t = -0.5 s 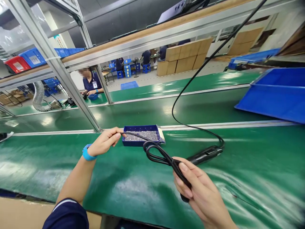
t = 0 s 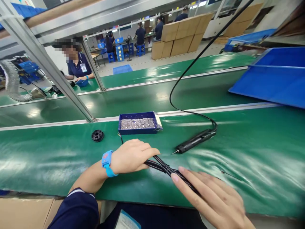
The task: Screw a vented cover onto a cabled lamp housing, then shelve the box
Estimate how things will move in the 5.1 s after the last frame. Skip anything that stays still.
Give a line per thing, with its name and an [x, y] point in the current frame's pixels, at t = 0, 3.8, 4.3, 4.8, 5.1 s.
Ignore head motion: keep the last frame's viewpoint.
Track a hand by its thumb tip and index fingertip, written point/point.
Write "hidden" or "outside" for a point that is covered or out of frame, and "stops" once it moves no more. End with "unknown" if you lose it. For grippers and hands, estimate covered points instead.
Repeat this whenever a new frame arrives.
black cable with strain relief and stripped wires: [163, 167] [141, 171] [144, 175] [166, 179] [163, 168]
left hand: [156, 164]/[157, 154] [174, 171]/[169, 175] [169, 180]/[172, 183] [161, 170]/[162, 172] [153, 162]/[153, 164]

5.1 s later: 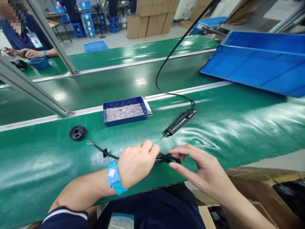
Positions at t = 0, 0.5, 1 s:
black cable with strain relief and stripped wires: [162, 158] [162, 154] [170, 171]
left hand: [149, 152]/[150, 155] [144, 149]/[147, 151] [149, 163]/[153, 162]
right hand: [171, 162]/[169, 154] [178, 153]/[175, 151] [168, 165]/[164, 166]

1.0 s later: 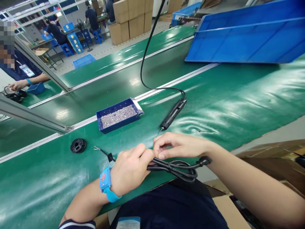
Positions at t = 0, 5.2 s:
black cable with strain relief and stripped wires: [164, 165] [107, 161]

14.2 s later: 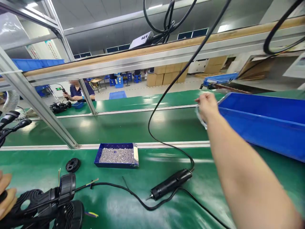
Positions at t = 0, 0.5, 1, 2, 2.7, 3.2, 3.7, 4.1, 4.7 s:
bundle of cabled black lamp housings: hidden [49, 176] [82, 189] [94, 99] [120, 129] [123, 128] stops
black lamp housing with coiled cable: hidden hidden hidden hidden hidden [114, 120] [76, 104] [108, 222] [130, 222]

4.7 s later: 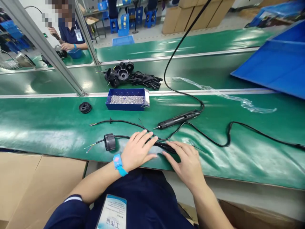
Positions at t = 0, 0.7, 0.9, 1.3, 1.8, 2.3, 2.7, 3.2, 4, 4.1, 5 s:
black lamp housing with coiled cable: [141, 140] [139, 142] [139, 142] [139, 142] [139, 143] [141, 144] [141, 142] [142, 141] [142, 143] [141, 142] [142, 146]
thin black twist tie: [160, 144] [161, 147] [159, 147] [160, 147] [166, 149] [171, 149] [170, 151] [167, 149] [163, 149] [163, 148] [191, 138]
left hand: [157, 157]/[155, 141] [155, 149]/[158, 148] [155, 148]/[158, 148] [155, 148]/[158, 149] [159, 150]/[157, 151] [166, 149]/[169, 148] [166, 150]/[168, 154] [165, 152]/[162, 149] [163, 154]/[165, 150] [163, 152]/[162, 152] [161, 155]/[161, 151]
right hand: [165, 152]/[166, 143] [166, 150]/[164, 147] [165, 151]/[163, 148] [165, 151]/[162, 148] [170, 152]/[171, 148] [172, 152]/[172, 149] [170, 154]/[171, 152] [172, 151]/[172, 150] [167, 151]/[166, 149] [166, 150]/[165, 148] [201, 122]/[199, 123]

